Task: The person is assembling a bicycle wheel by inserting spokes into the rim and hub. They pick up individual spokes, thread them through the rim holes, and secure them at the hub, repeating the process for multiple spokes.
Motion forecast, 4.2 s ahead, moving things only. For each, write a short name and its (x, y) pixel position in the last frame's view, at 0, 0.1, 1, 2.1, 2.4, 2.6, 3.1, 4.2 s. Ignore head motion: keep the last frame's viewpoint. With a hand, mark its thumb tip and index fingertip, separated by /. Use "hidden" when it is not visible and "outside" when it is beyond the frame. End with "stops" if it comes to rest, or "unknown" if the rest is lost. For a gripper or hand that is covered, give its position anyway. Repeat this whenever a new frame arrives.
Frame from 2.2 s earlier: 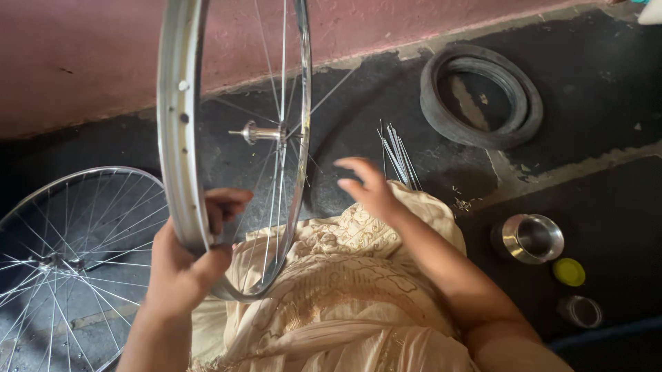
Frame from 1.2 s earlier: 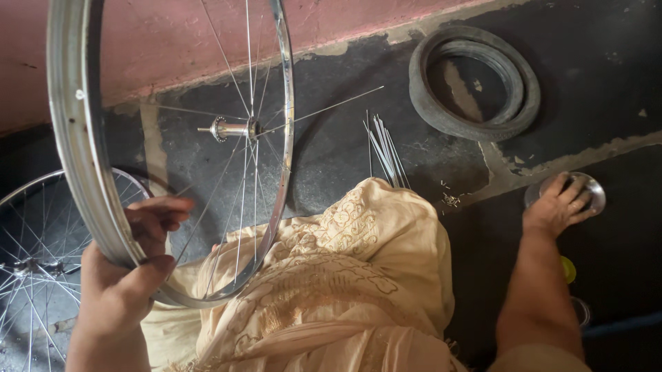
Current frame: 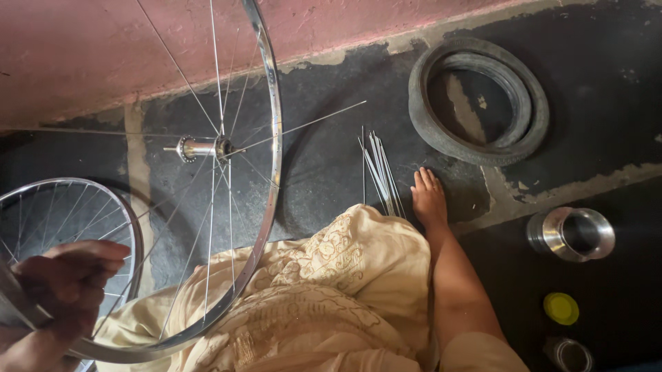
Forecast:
partly laced bicycle wheel: (176, 149) (177, 147) (174, 149) (146, 167) (139, 178) (178, 166) (232, 180) (206, 180)
thin metal spoke: (298, 127) (297, 126) (298, 127) (282, 134) (255, 151) (268, 141) hidden hidden
small spoke nipple: hidden hidden hidden hidden (438, 217) (411, 237) (283, 336) (297, 338)
left hand: (83, 315)/(73, 293) (82, 314)/(70, 290) (91, 314)/(78, 290) (98, 297)/(100, 274) (118, 274)/(117, 240) (191, 221)/(195, 191) (254, 250)/(285, 229) (251, 229)/(261, 222)
right hand: (412, 187)/(417, 172) (411, 193)/(415, 179) (408, 235)/(408, 226) (456, 219)/(457, 214) (443, 209)/(444, 202) (364, 251)/(362, 243) (286, 341)/(285, 332) (301, 337)/(297, 330)

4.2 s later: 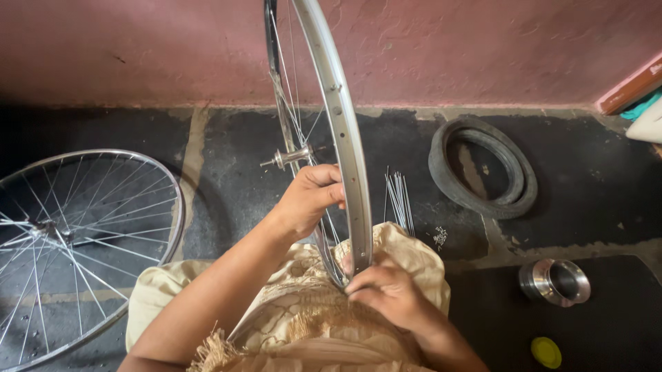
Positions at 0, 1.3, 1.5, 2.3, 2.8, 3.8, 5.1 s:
small spoke nipple: (349, 295) (351, 175) (353, 168) (357, 168) hidden hidden (350, 185)
left hand: (349, 188)/(353, 188) (343, 181)/(350, 173) (347, 180)/(354, 173) (350, 177)/(356, 173) (345, 187)/(355, 176) (348, 184)/(357, 173) (342, 186)/(354, 179)
right hand: (350, 295)/(352, 286) (354, 183)/(352, 174) (359, 182)/(356, 171) (358, 182)/(358, 171) (360, 195)/(355, 183) (369, 209)/(368, 183) (366, 249)/(388, 225)

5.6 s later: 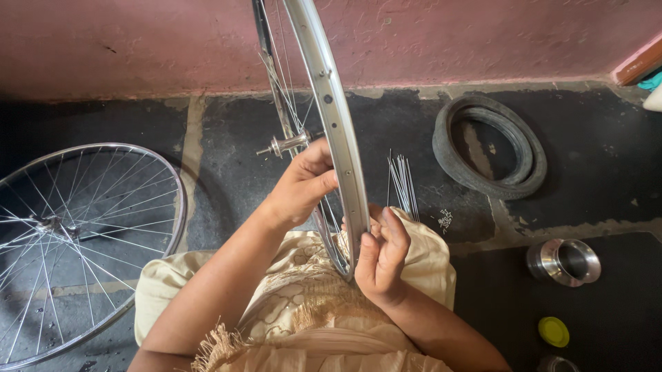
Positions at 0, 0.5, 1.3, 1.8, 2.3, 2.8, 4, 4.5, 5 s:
partly laced bicycle wheel: (312, 139) (310, 130) (266, 125) (270, 118) (268, 131) (284, 131) (266, 135) (262, 126) (271, 126)
thin metal spoke: hidden hidden (306, 161) (290, 125) (251, 109) (279, 126) hidden hidden hidden
left hand: (339, 173)/(349, 163) (330, 184)/(310, 130) (183, 186)/(186, 118) (197, 172)/(203, 105) (212, 212)/(220, 153) (235, 239)/(240, 196) (212, 244)/(221, 202) (194, 223)/(203, 188) (215, 211)/(224, 180)
right hand: (365, 236)/(386, 210) (327, 230)/(344, 195) (308, 187)/(295, 169) (290, 130)/(279, 121) (274, 124)/(266, 120) (281, 131)/(280, 127) (408, 213)/(410, 200) (439, 231)/(445, 230) (457, 224)/(464, 218)

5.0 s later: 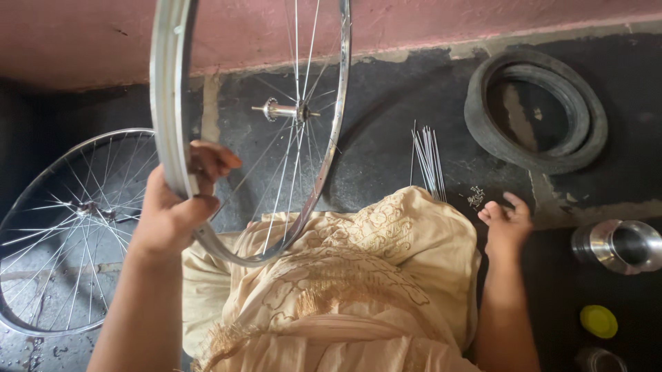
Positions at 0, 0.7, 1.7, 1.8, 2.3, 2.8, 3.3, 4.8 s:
partly laced bicycle wheel: (264, 111) (314, 118) (311, 123) (307, 123) (296, 126) (306, 124) (290, 129) (290, 124)
small spoke nipple: (482, 214) (342, 270) (346, 280) (344, 274) (340, 292) (414, 220) (333, 172) hidden
left hand: (210, 206)/(217, 173) (342, 185)/(357, 171) (353, 169)/(359, 169) (347, 167)/(354, 167) (342, 178)/(344, 179) (338, 169)/(348, 168) (334, 164)/(346, 156) (336, 165)/(351, 146)
right hand: (488, 203)/(497, 196) (343, 274)/(342, 264) (348, 283)/(346, 277) (347, 281)/(343, 275) (344, 293)/(342, 284) (411, 222)/(410, 217) (344, 180)/(335, 170) (358, 181)/(338, 168)

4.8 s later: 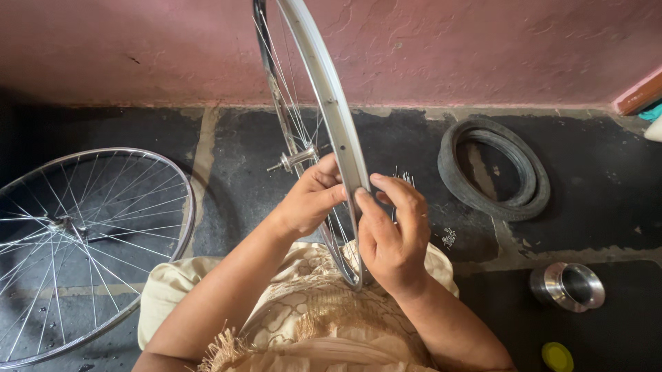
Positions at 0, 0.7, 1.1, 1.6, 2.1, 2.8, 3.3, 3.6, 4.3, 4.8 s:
partly laced bicycle wheel: (316, 151) (318, 152) (317, 152) (319, 151) (321, 151) (281, 145) (268, 143) (270, 143) (279, 143) (282, 139)
thin metal spoke: hidden hidden hidden hidden hidden hidden (320, 155) (322, 140) (323, 121) (262, 133)
left hand: (349, 189)/(361, 175) (351, 185)/(364, 187) (348, 186)/(362, 187) (349, 191)/(356, 187) (351, 188)/(362, 179) (261, 189)/(256, 143) (183, 185)/(183, 159) (181, 199)/(195, 169) (191, 206)/(198, 181) (203, 208)/(221, 173)
right hand: (370, 202)/(359, 188) (362, 260)/(397, 231) (359, 261)/(390, 235) (360, 261)/(388, 235) (362, 260)/(389, 234) (292, 286)/(285, 249) (330, 168)/(329, 160) (329, 133)/(329, 134) (322, 115)/(323, 109) (284, 146)/(269, 134)

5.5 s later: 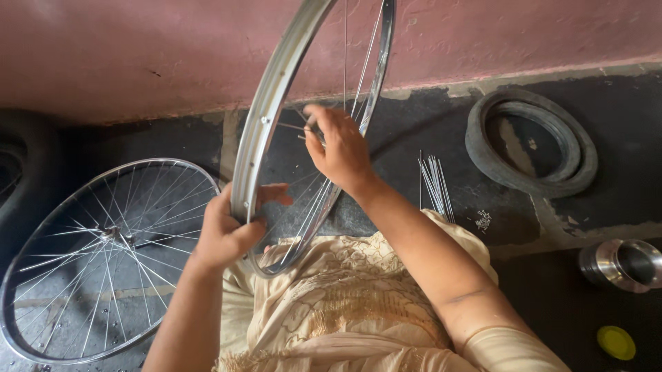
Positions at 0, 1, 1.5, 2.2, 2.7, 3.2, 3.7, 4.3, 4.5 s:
partly laced bicycle wheel: (310, 132) (307, 148) (308, 139) (311, 136) (343, 141) (336, 147) (338, 146) stops
small spoke nipple: hidden hidden hidden (493, 237) (383, 281) (370, 285) (375, 288) (384, 303) (376, 291)
left hand: (253, 228)/(272, 188) (264, 235)/(276, 193) (250, 233)/(254, 184) (247, 224)/(258, 171) (366, 190)/(358, 164) (353, 184)/(369, 176) (370, 177)/(380, 186) (371, 186)/(381, 194) (372, 175)/(378, 187)
right hand: (306, 132)/(308, 121) (353, 201)/(350, 184) (490, 234)/(495, 227) (496, 230)/(498, 225) (386, 281)/(387, 270) (371, 290)/(372, 282) (377, 295)/(378, 288) (385, 304)/(387, 295) (384, 295)/(384, 289)

